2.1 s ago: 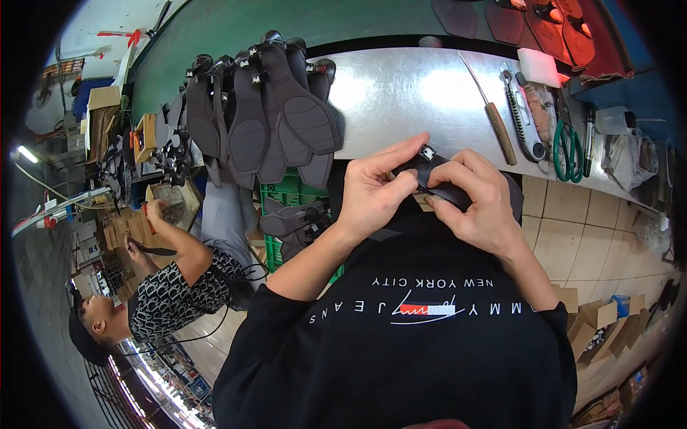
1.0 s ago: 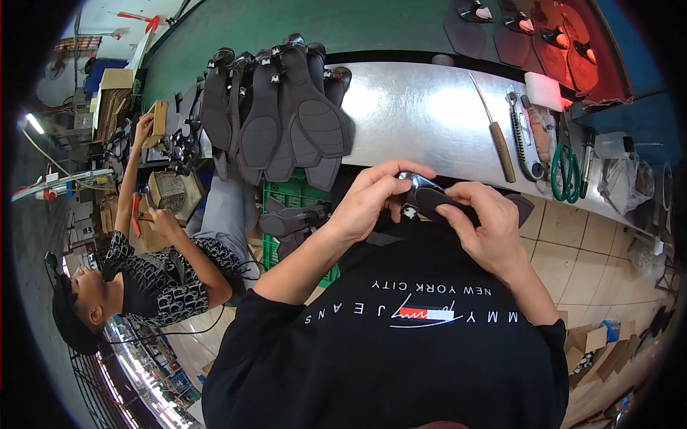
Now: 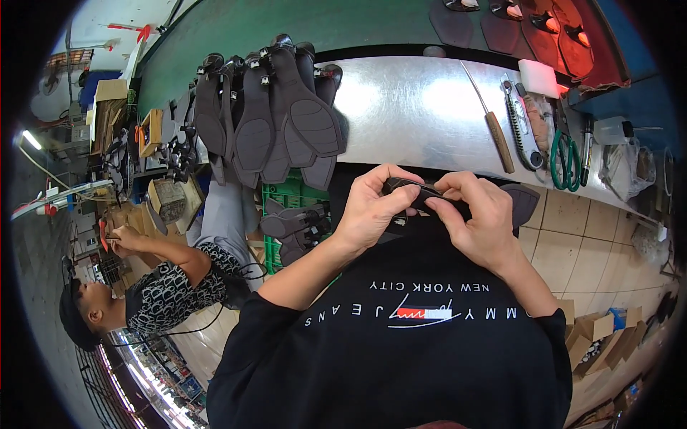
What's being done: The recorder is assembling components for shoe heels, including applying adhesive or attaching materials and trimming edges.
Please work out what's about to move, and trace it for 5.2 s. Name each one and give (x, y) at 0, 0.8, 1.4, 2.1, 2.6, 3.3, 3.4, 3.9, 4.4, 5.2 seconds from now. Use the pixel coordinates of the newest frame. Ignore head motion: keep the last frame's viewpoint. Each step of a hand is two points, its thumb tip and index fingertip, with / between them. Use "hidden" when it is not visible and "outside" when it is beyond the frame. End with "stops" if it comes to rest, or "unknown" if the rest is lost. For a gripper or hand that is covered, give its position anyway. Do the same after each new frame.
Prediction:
black sole with glossy heel attached: (456, 201) (393, 114) (444, 108) (451, 114) (450, 104) (396, 61) (373, 115) (263, 110) stops
wooden-handled awl: (491, 118) (491, 118) (419, 165) (422, 169) (381, 180) (351, 221) (387, 202) (427, 166) (419, 153) (387, 183)
dark grey shoe sole: hidden hidden hidden hidden hidden hidden hidden hidden (291, 260) (275, 260)
left hand: (415, 188)/(418, 182) (349, 146)/(358, 133) (387, 131)/(398, 140) (335, 124)/(382, 141) (322, 115)/(371, 128) (296, 93)/(323, 112) (251, 75)/(273, 103) (254, 21)/(239, 35) (303, 256)/(311, 270) (283, 250)/(274, 256)
right hand: (435, 200)/(445, 192) (477, 118)/(487, 90) (430, 173)/(425, 145) (426, 155)/(412, 145) (402, 192)/(399, 193) (384, 222)/(384, 220) (411, 204)/(410, 203) (445, 164)/(443, 171) (439, 155)/(433, 158) (409, 181)/(405, 182)

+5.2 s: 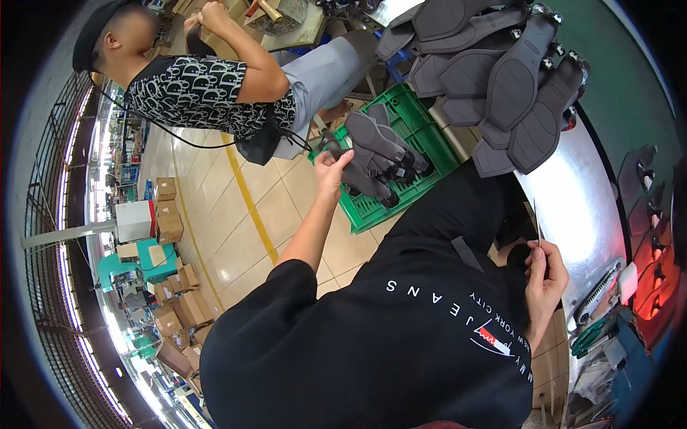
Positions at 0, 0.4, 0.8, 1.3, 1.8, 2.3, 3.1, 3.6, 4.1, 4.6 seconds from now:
wooden-handled awl: (539, 241) (514, 215) (525, 225) (544, 232) (535, 252) (526, 256) (527, 267) (523, 275) (536, 268) (566, 260)
dark grey shoe sole: (335, 153) (410, 230) (444, 238) (463, 238) (469, 245) (473, 245) (484, 247) (478, 242) (464, 221) outside
left hand: (353, 154)/(335, 148) (463, 217)/(467, 179) (487, 255)/(499, 217) (504, 255)/(511, 214) (506, 263)/(510, 223) (504, 267)/(511, 227) (498, 277)/(513, 236) (491, 269)/(510, 242) (501, 181)/(497, 182) outside
right hand: (538, 249)/(533, 243) (495, 228)/(505, 193) (508, 216)/(500, 211) (542, 229)/(538, 206) (531, 257)/(539, 222) (526, 260)/(533, 221) (525, 271)/(531, 230) (523, 273)/(522, 232) (537, 262)/(532, 220) (569, 255)/(565, 222)

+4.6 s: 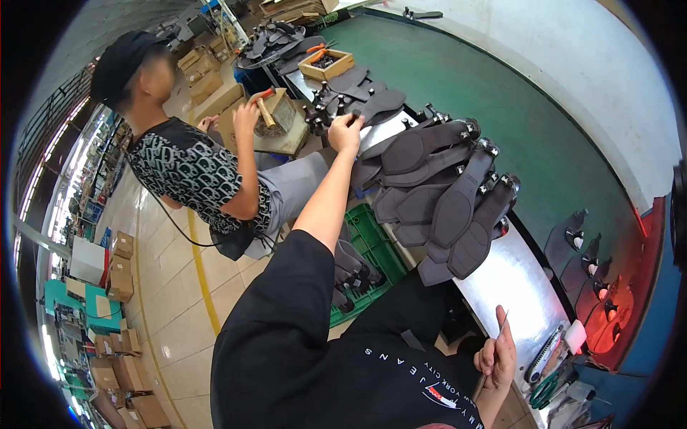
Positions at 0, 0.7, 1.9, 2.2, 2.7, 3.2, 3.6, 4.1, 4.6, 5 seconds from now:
wooden-handled awl: (501, 338) (473, 321) (480, 330) (490, 327) (541, 299) (532, 322) stops
silver utility knife: (544, 354) (544, 354) (544, 354) (544, 354) (544, 354) (555, 336) (469, 348) (467, 347) stops
dark grey shoe sole: hidden (334, 245) (429, 325) (431, 329) (433, 329) (428, 331) (436, 334) (443, 340) stops
left hand: (362, 114)/(349, 114) (345, 268)/(349, 255) (453, 328)/(471, 294) (451, 330)/(462, 311) (440, 340)/(462, 317) (449, 351)/(456, 321) (447, 356)/(453, 328) (442, 363)/(455, 330) (442, 361)/(455, 330) (439, 360)/(451, 335)
right hand: (504, 333)/(500, 309) (480, 325)/(469, 314) (451, 330)/(449, 324) (487, 332)/(483, 318) (538, 301)/(546, 295) (551, 341)/(564, 334) (471, 355)/(481, 327) (465, 356)/(474, 330) (466, 355)/(474, 330) (464, 355)/(469, 330)

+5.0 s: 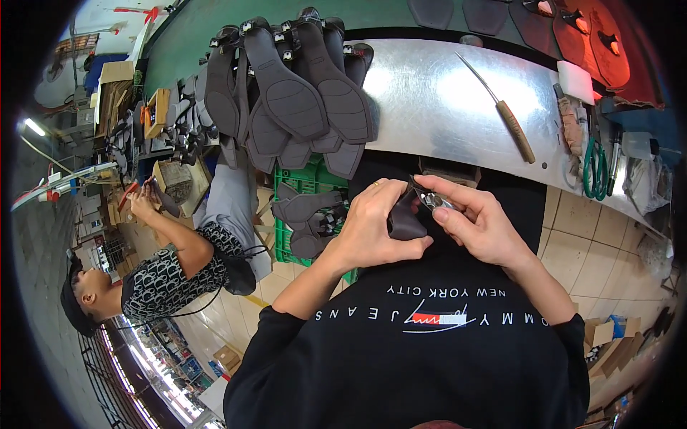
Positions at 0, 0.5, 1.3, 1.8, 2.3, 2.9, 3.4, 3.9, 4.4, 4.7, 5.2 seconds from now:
silver utility knife: (438, 203) (439, 209) (427, 211) (529, 124) (538, 125) (547, 126) stops
dark grey shoe sole: (404, 221) (402, 226) (401, 218) (399, 224) (396, 216) (411, 184) (161, 89) hidden hidden hidden hidden
dark grey shoe sole: hidden hidden hidden hidden hidden hidden hidden (296, 209) (308, 206) (315, 223) (379, 222)
left hand: (423, 239)/(410, 204) (422, 250)/(411, 216) (426, 241)/(413, 216) (424, 245)/(414, 222) (425, 236)/(411, 207) (435, 202)/(417, 171) (141, 129)/(143, 132) (257, 186)/(251, 177) (325, 209)/(322, 195) (333, 213)/(328, 204) (399, 211)/(380, 150)
right hand: (439, 215)/(421, 184) (444, 220)/(423, 189) (439, 216)/(422, 187) (525, 134)/(527, 98) (520, 112)/(523, 85) (416, 155)/(402, 146) (483, 113)/(466, 93) (481, 128)/(467, 114) (445, 165)/(432, 151) (390, 214)/(373, 169) (407, 176)/(405, 140)

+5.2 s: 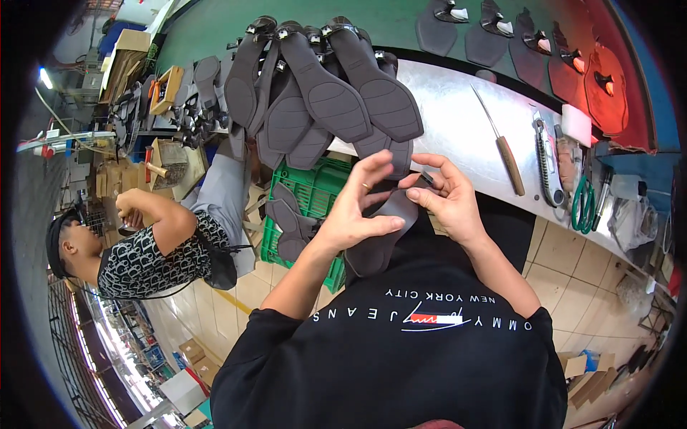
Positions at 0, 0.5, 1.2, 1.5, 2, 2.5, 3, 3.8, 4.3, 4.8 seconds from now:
silver utility knife: (546, 161) (546, 161) (546, 161) (546, 161) (546, 161) (546, 161) (546, 161) (546, 161) (546, 161) (550, 139)
dark grey shoe sole: (384, 231) (390, 234) (199, 128) (194, 89) hidden hidden hidden hidden hidden hidden
dark grey shoe sole: (302, 251) (302, 251) (302, 251) (302, 251) (302, 251) (302, 251) (305, 256) (380, 238) (369, 232) (393, 229)
left hand: (402, 224)/(391, 165) (411, 223)/(409, 176) (199, 119)/(209, 107) (183, 100)/(189, 90) (282, 202)/(276, 188) (302, 248)/(309, 225) (309, 264)/(298, 257) (399, 226)/(397, 171) (390, 224)/(400, 174) (410, 231)/(418, 194)
right hand: (412, 193)/(414, 159) (413, 192)/(414, 173) (435, 155)/(438, 99) (449, 167)/(435, 154) (454, 169)/(442, 158) (439, 184)/(427, 175) (419, 204)/(407, 193) (412, 184)/(406, 164) (491, 165)/(497, 141) (537, 154)/(544, 133)

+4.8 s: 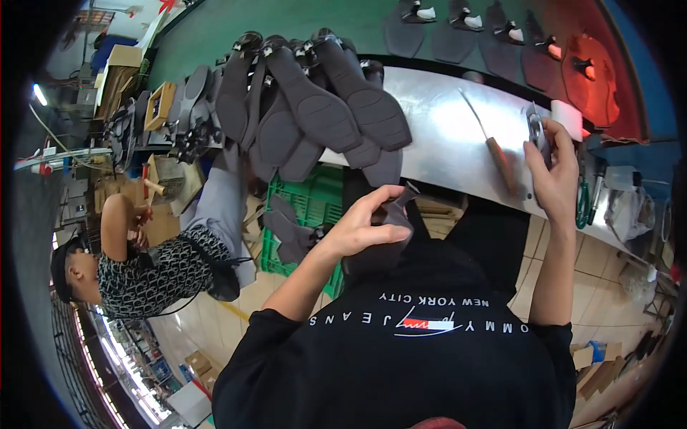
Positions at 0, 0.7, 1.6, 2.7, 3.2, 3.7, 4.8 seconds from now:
silver utility knife: (538, 134) (436, 223) (433, 229) (414, 227) (518, 136) hidden (541, 127)
dark grey shoe sole: (384, 236) (400, 234) (397, 238) (389, 240) (359, 243) (171, 112) hidden
dark grey shoe sole: (405, 29) (405, 29) (405, 29) (405, 29) (405, 29) (405, 29) (389, 13)
glossy black heel: (419, 14) (419, 14) (419, 14) (419, 14) (419, 14) (419, 14) outside
left hand: (401, 236)/(408, 199) (410, 257)/(412, 220) (401, 263)/(408, 232) (393, 252)/(404, 227) (365, 204)/(378, 201) (155, 124)/(152, 130) outside
right hand: (525, 150)/(531, 129) (432, 235)/(424, 199) (430, 240)/(415, 209) (422, 238)/(409, 208) (526, 130)/(525, 97) (503, 128)/(508, 133) (519, 164)/(524, 139)

